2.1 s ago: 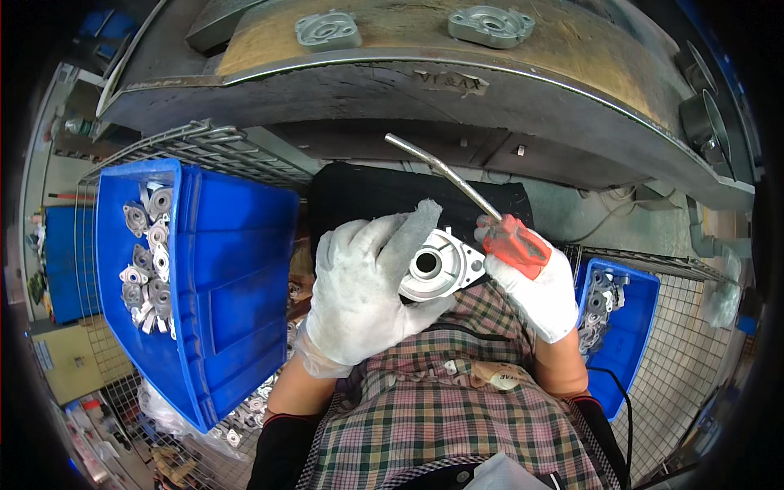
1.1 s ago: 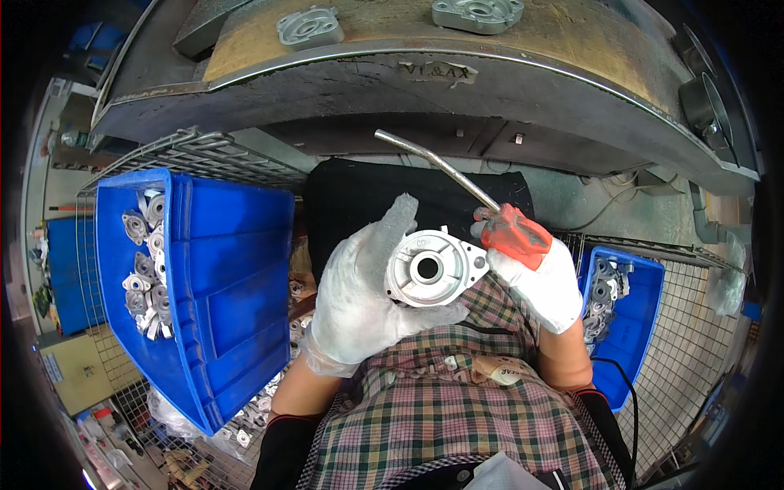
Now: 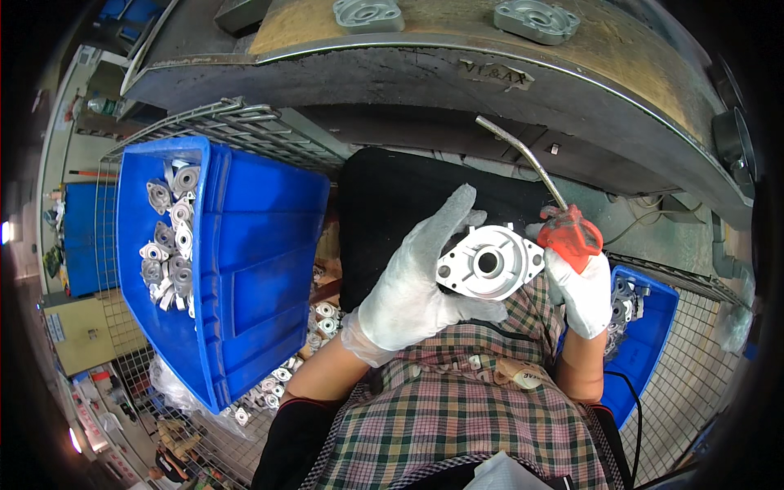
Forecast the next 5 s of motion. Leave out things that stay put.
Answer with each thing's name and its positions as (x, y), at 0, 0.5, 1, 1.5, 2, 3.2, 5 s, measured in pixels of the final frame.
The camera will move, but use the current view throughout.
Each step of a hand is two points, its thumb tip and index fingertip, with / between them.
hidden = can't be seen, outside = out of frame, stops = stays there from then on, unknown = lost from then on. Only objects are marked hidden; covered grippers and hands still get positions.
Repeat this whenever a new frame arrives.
oval cast metal housing: (490, 262) (490, 262) (486, 265) (488, 266) (487, 267) (487, 263) (380, 209)
red-handled tool with metal shaft: (565, 218) (562, 220) (559, 222) (555, 226) (552, 227) (544, 223) (493, 258)
left hand: (492, 330)/(463, 193) (499, 327)/(467, 194) (495, 330)/(461, 200) (495, 330)/(472, 218) (494, 328)/(471, 221) (493, 322)/(466, 214) (382, 221)/(369, 189)

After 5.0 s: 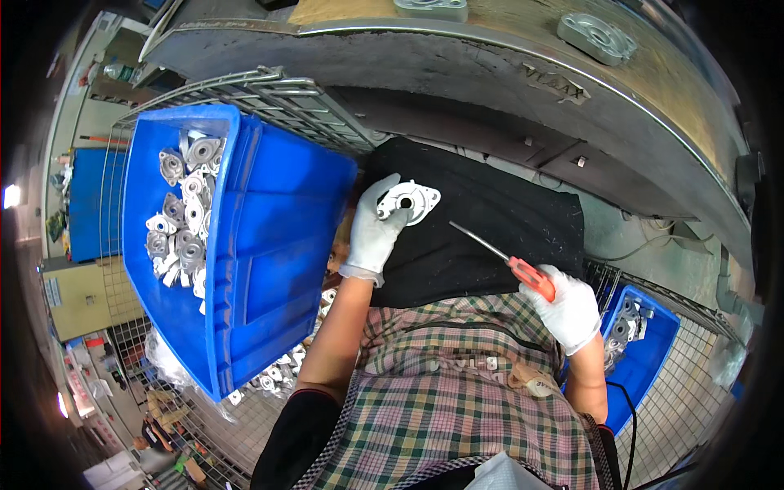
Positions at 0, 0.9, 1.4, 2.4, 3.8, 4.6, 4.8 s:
oval cast metal housing: (408, 202) (411, 211) (422, 222) (415, 212) (526, 262) (529, 255) (523, 257)
red-handled tool with metal shaft: (517, 266) (520, 262) (516, 275) (529, 263) (558, 229) (555, 225) (550, 231)
left hand: (409, 215)/(398, 180) (395, 211)/(393, 184) (419, 221)/(454, 213) (414, 215)/(394, 184) (513, 310)/(517, 221) (525, 296)/(521, 212) (517, 286)/(515, 215)
right hand: (525, 290)/(538, 274) (523, 287)/(536, 275) (519, 296)/(528, 280) (529, 287)/(538, 271) (546, 261)/(559, 236) (545, 258)/(557, 234) (542, 265)/(551, 242)

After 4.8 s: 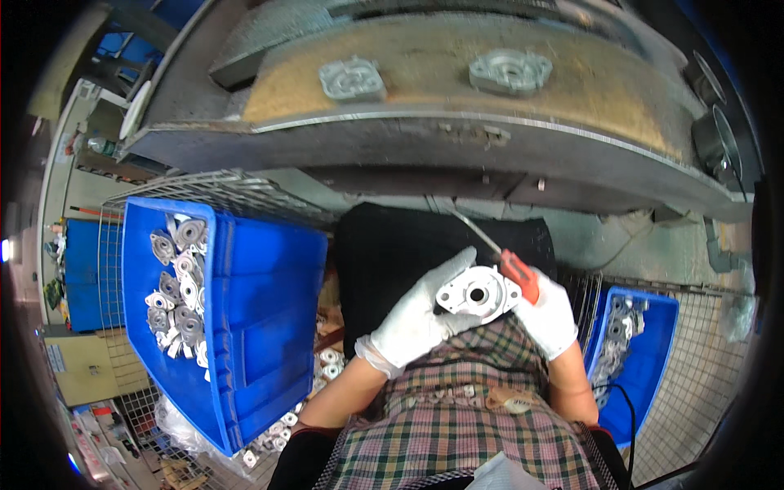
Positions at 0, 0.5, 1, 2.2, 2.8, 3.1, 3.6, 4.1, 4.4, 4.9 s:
oval cast metal housing: (478, 295) (397, 161) outside outside outside outside hidden hidden hidden hidden
oval cast metal housing: (510, 71) (510, 71) (510, 71) (510, 71) (515, 81) (499, 231) (480, 287) (486, 293) stops
red-handled tool with metal shaft: (510, 262) (512, 263) (502, 261) (500, 261) (535, 276) (595, 257) (549, 265) (561, 270) stops
left hand: (479, 322)/(467, 258) (406, 198)/(366, 125) outside outside (517, 115)/(489, 48) (505, 278)/(476, 190) (483, 332)/(463, 248) (490, 337)/(468, 248) stops
right hand: (506, 296)/(514, 272) (509, 288)/(516, 274) (503, 288)/(514, 279) (506, 282)/(511, 273) (531, 301)/(536, 287) (572, 282)/(576, 248) (529, 304)/(530, 277) (538, 303)/(539, 272) (537, 306)/(537, 278) (538, 303)/(541, 263)

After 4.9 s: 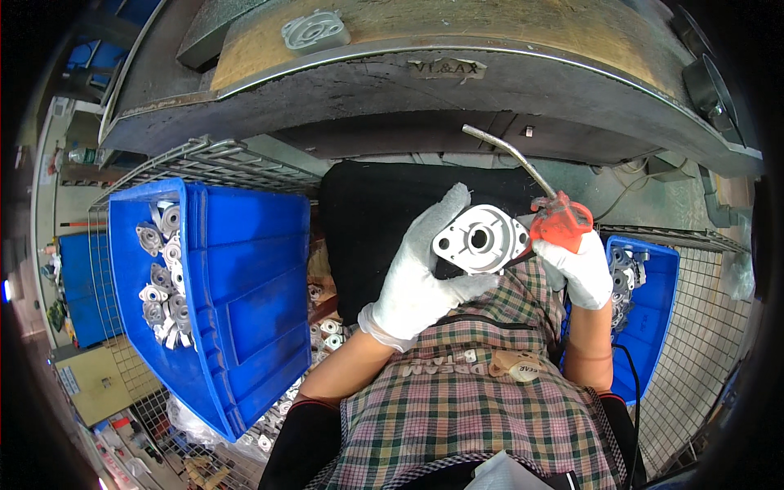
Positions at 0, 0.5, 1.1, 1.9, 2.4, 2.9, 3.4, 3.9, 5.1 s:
oval cast metal housing: (480, 239) (481, 243) (474, 243) (432, 229) (425, 224) (415, 203) (410, 188) stops
red-handled tool with metal shaft: (559, 209) (560, 213) (547, 231) (539, 239) (522, 246) (483, 225) (470, 227) (464, 222) (473, 214)
left hand: (490, 291)/(453, 193) (492, 298)/(452, 196) (479, 279)/(438, 187) (381, 202)/(432, 179) (377, 198)/(420, 176) (388, 180)/(412, 170) (379, 174)/(402, 169) stops
right hand: (535, 246)/(534, 204) (538, 251)/(537, 208) (528, 271)/(525, 228) (530, 268)/(531, 244) (519, 274)/(522, 252) (493, 251)/(505, 236) (491, 252)/(504, 241) (489, 247)/(500, 234) (497, 239)/(508, 226)

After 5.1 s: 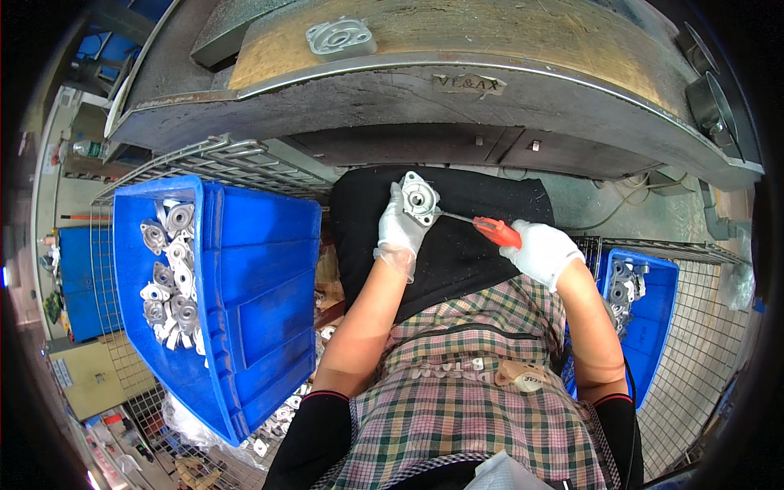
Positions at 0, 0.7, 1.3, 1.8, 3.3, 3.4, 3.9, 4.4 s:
oval cast metal housing: (419, 200) (421, 200) (422, 201) (423, 201) (495, 282) (495, 282) (495, 264) (493, 268)
red-handled tool with metal shaft: (484, 225) (471, 231) (482, 199) (469, 194) (726, 248) (719, 241) stops
left hand: (390, 184)/(415, 179) (390, 185)/(414, 179) (394, 185)/(416, 179) (396, 186)/(416, 180) (459, 282)/(507, 228) (463, 286)/(502, 229) (486, 302)/(473, 219) (495, 324)/(465, 230)
right hand: (505, 250)/(516, 238) (492, 257)/(504, 245) (498, 226)/(510, 215) (488, 222)/(500, 210) (732, 258)/(735, 255) (732, 258)/(737, 260) (526, 287)/(520, 247) (527, 281)/(519, 250)

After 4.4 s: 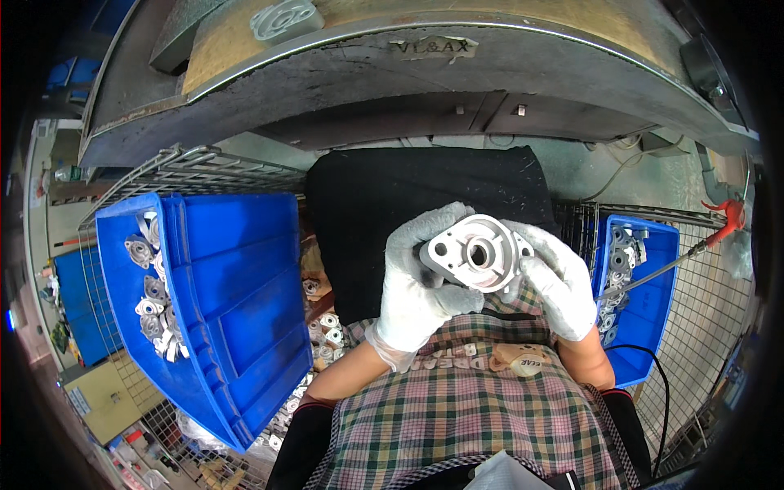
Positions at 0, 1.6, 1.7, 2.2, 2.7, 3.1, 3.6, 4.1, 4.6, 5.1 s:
oval cast metal housing: (480, 254) (482, 257) (483, 256) (488, 253) (491, 253) (490, 252) (489, 248) (482, 247) (478, 239) (612, 130)
left hand: (485, 318)/(444, 214) (496, 319)/(469, 223) (494, 323)/(468, 222) (491, 322)/(466, 217) (492, 313)/(471, 218) (492, 309)/(468, 211) (491, 309)/(464, 210) (482, 297)/(428, 198) (475, 277)/(424, 192) (481, 214)/(449, 135)
right hand: (520, 265)/(509, 228) (522, 255)/(510, 220) (525, 256)/(513, 219) (532, 259)/(527, 216) (534, 260)/(530, 217) (532, 261)/(528, 217) (530, 254)/(522, 217) (534, 245)/(519, 217) (543, 235)/(521, 209) (654, 145)/(646, 121)

